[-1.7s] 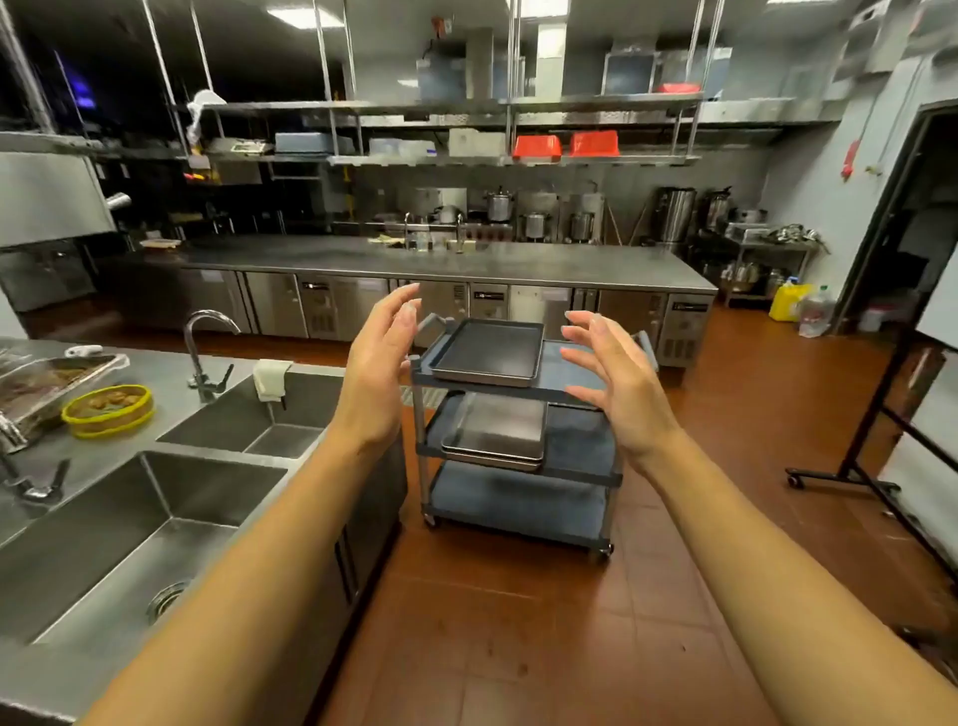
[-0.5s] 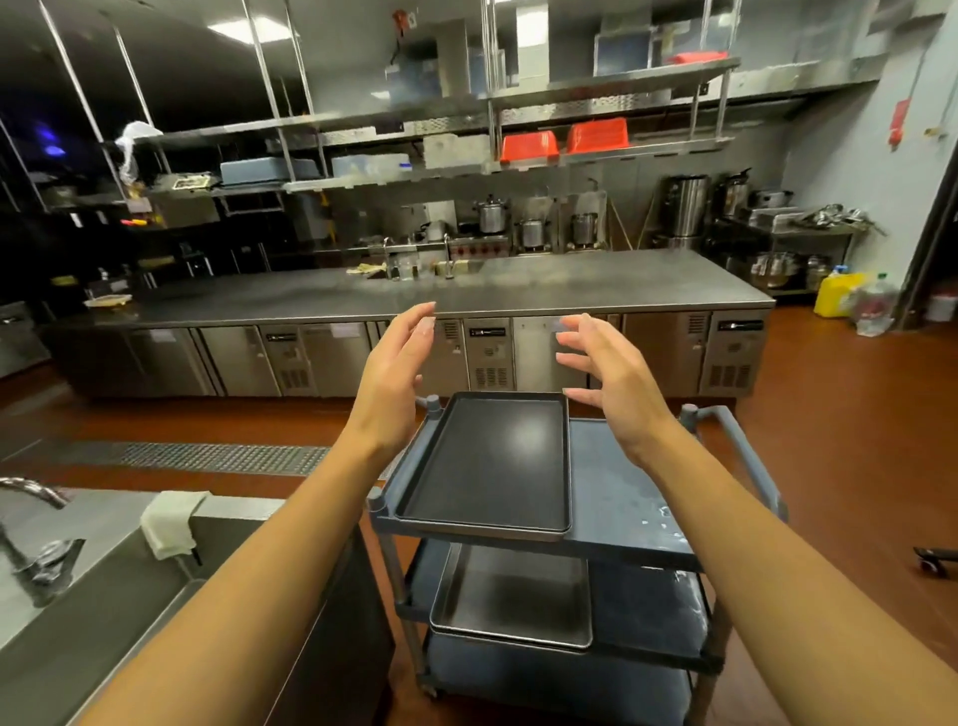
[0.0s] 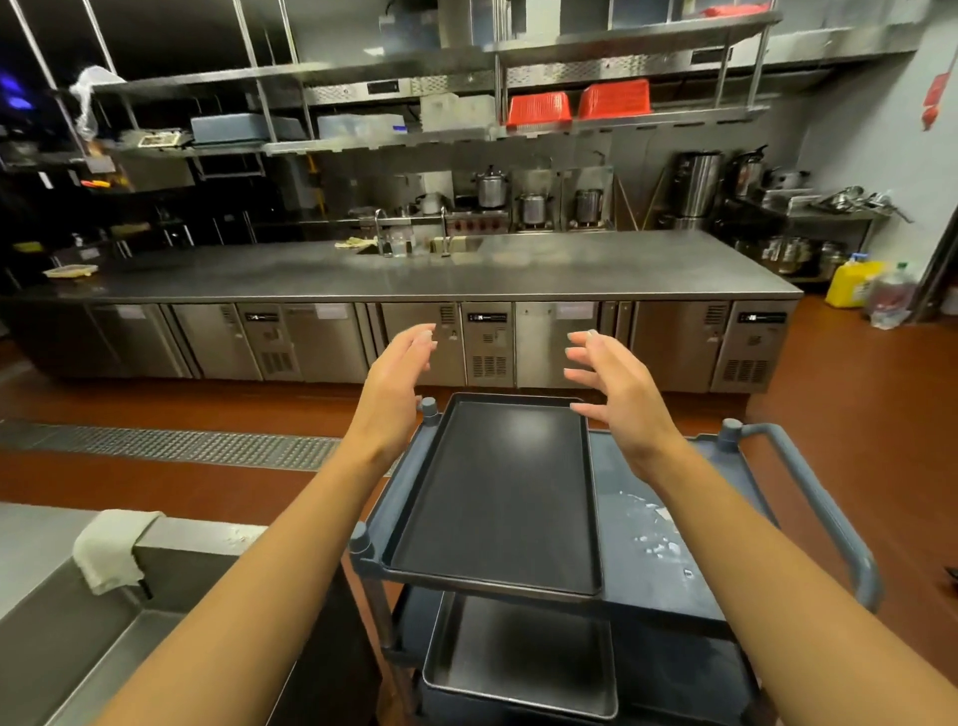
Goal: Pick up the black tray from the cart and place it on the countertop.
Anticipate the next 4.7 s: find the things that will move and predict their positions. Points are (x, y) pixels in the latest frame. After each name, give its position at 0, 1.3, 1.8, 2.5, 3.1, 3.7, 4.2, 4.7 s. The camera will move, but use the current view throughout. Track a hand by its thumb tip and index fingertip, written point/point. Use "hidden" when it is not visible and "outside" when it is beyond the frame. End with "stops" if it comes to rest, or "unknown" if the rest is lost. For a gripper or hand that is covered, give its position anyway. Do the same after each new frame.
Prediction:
black baking tray: (503, 485) (503, 469) (506, 473) (504, 470) (505, 472) (507, 456) (544, 440) (642, 470)
left hand: (419, 332)/(438, 320) (443, 428)/(439, 436) (437, 431)/(436, 439) (439, 418)/(434, 434) (440, 421)/(439, 433) (434, 420)/(436, 420) (460, 404)/(461, 403) (561, 404)/(560, 410)
right hand: (594, 337)/(568, 332) (589, 430)/(583, 444) (594, 447)/(590, 454) (596, 446)/(591, 456) (591, 454)/(590, 459) (593, 434)/(595, 436) (639, 421)/(640, 425) (798, 479)/(796, 487)

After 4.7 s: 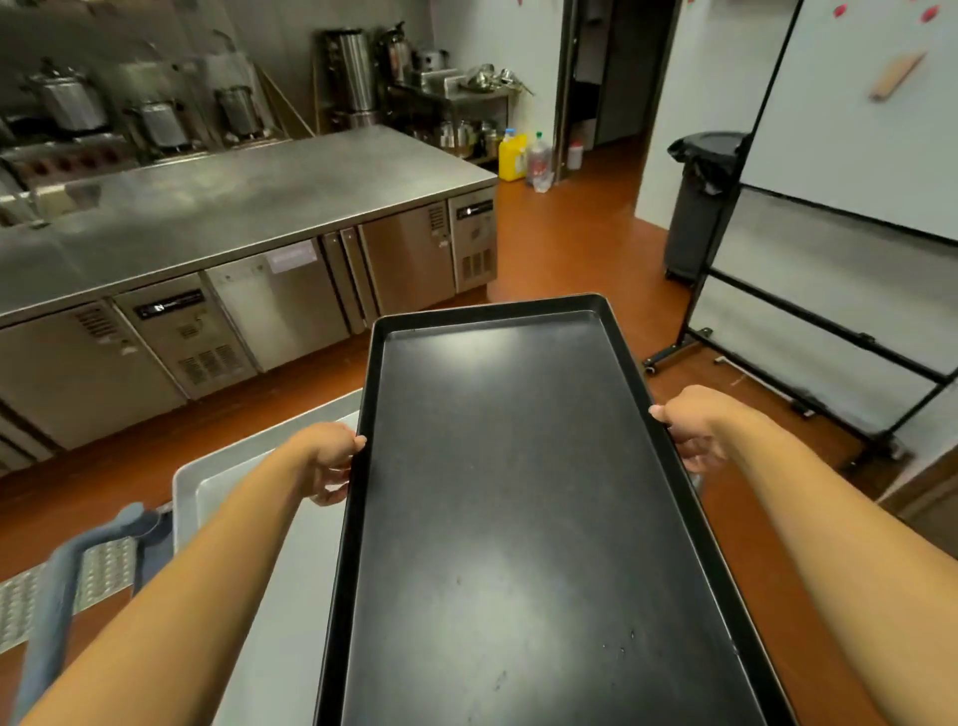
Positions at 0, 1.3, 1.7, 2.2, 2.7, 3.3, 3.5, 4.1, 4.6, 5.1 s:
black baking tray: (515, 494) outside (920, 390) (830, 289) (766, 252) (671, 232) (639, 216) (563, 182) (512, 168) (459, 163)
left hand: (364, 446)/(367, 455) (811, 356)/(824, 363) (771, 315)/(777, 321) (716, 248)/(714, 254) (672, 241)/(678, 246) (594, 237)/(600, 240) (565, 219)/(572, 221) (499, 181)/(506, 181) (451, 165)/(458, 164) (401, 159)/(407, 159)
right hand: (655, 417)/(659, 428) outside outside (947, 258)/(956, 262) (820, 202)/(824, 205) (701, 189)/(709, 189) (669, 177)/(677, 176) (591, 154)/(597, 154) (538, 142)/(544, 142) (491, 141)/(494, 144)

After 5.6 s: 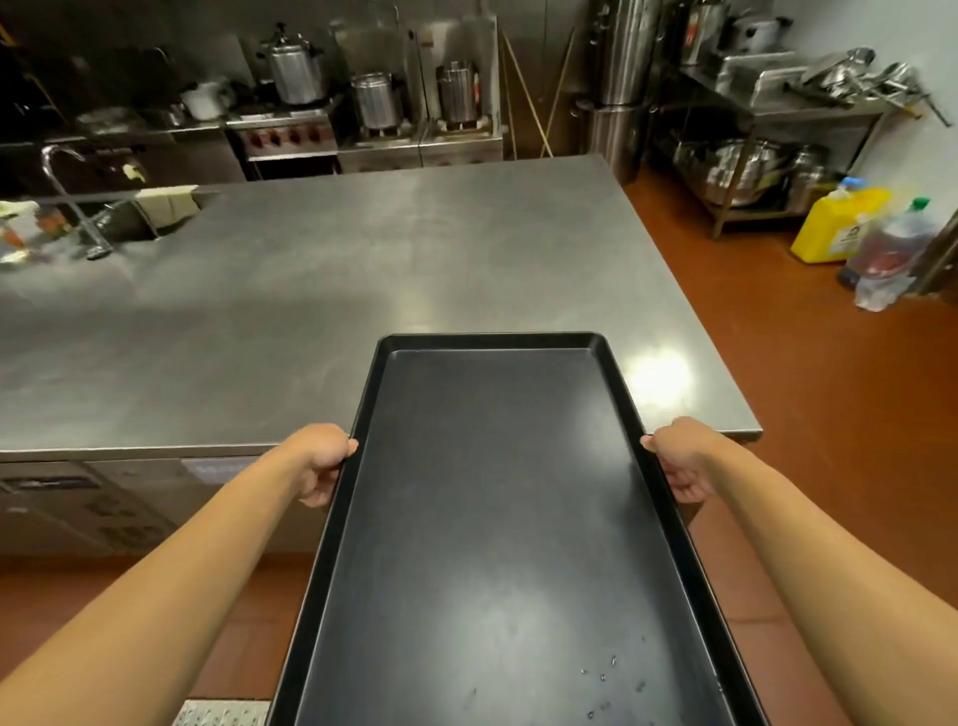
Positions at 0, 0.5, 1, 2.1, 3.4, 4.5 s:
black baking tray: (501, 506) (506, 406) (499, 379) (498, 351) (494, 322) (496, 330)
left hand: (350, 453)/(349, 463) (395, 368)/(399, 367) (410, 346)/(413, 347) (421, 328)/(421, 326) (461, 403)/(453, 400) (444, 429)/(432, 441)
right hand: (648, 443)/(648, 461) (602, 351)/(602, 356) (584, 344)/(586, 344) (574, 325)/(578, 326) (527, 405)/(532, 396) (549, 427)/(554, 432)

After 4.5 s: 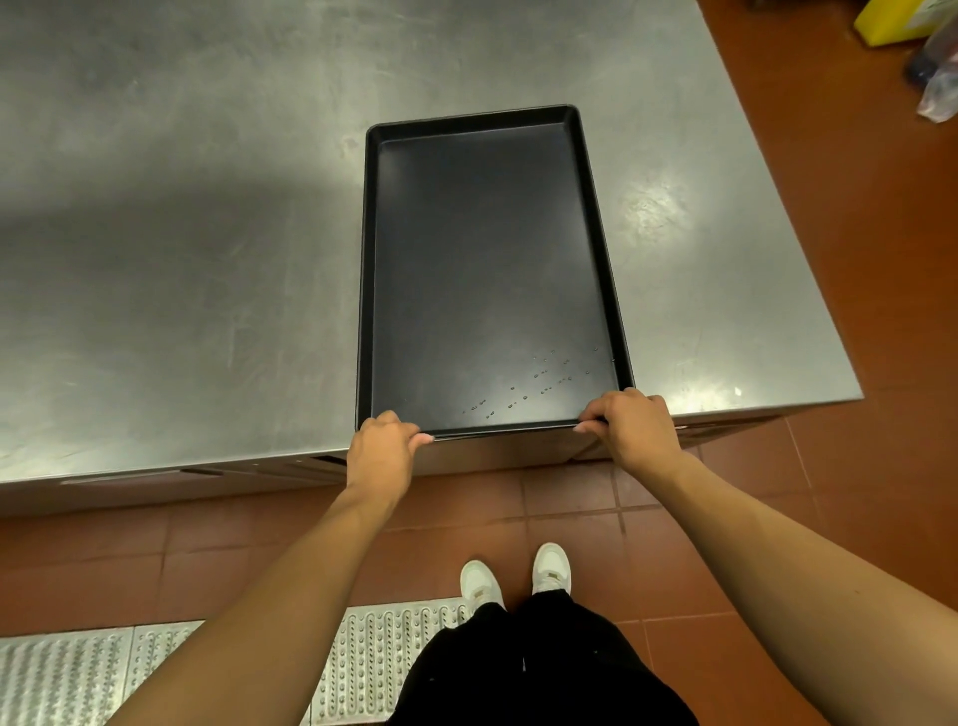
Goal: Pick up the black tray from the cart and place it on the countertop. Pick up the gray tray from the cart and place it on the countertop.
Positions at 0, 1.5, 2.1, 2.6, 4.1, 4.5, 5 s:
left hand: (426, 432)/(410, 446) (381, 371)/(381, 373) (370, 427)/(358, 404) (377, 423)/(356, 406) unknown
right hand: (576, 421)/(581, 421) (602, 352)/(599, 344) (636, 400)/(633, 389) (622, 396)/(633, 374) unknown

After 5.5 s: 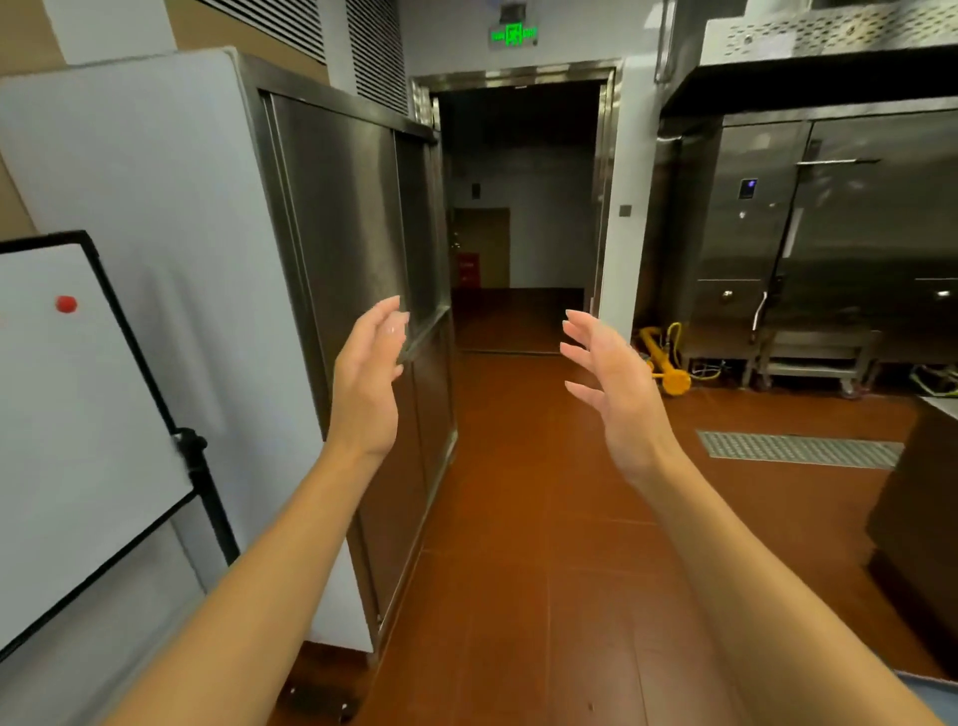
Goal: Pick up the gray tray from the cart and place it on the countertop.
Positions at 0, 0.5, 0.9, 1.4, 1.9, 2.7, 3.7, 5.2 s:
left hand: (399, 312)/(403, 292) (532, 224)/(536, 218) (592, 212)/(595, 209) (681, 205)/(691, 201) (877, 213)/(906, 211) outside outside outside
right hand: (588, 325)/(569, 303) (646, 235)/(638, 230) (665, 217)/(665, 213) (742, 209)/(750, 207) (935, 220)/outside outside outside outside

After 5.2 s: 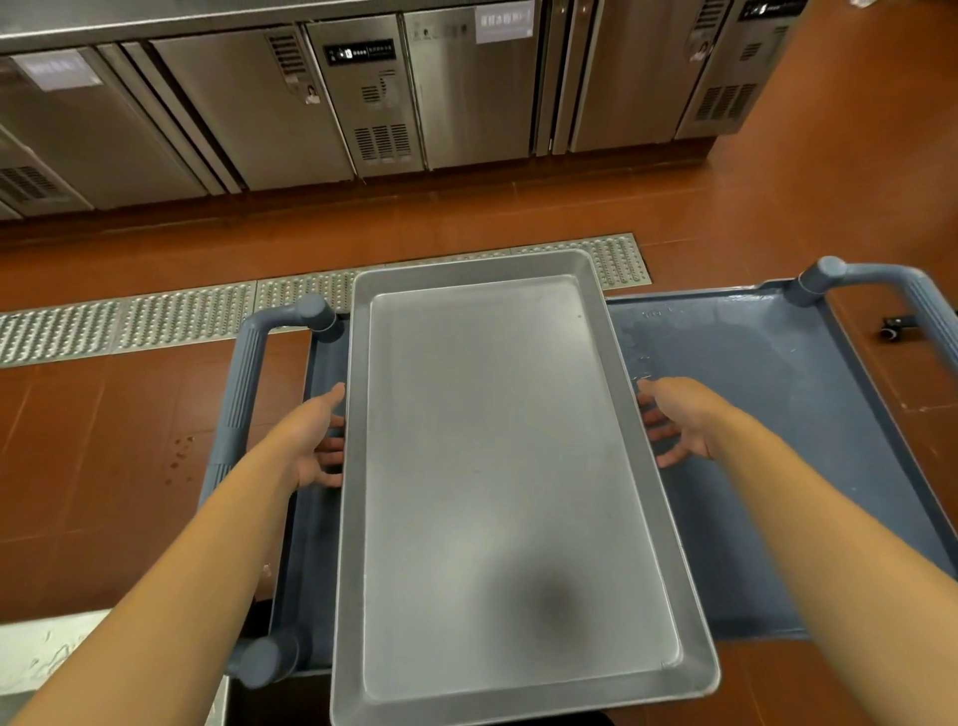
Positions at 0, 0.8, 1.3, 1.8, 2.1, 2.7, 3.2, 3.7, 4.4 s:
gray baking tray: (498, 464) (566, 467) (761, 540) outside outside outside outside outside outside
left hand: (351, 390)/(362, 426) (401, 373)/(410, 417) (582, 336)/(568, 393) (941, 420)/(838, 482) outside outside outside outside outside
right hand: (633, 394)/(625, 415) (743, 398)/(721, 421) outside outside outside outside outside outside outside

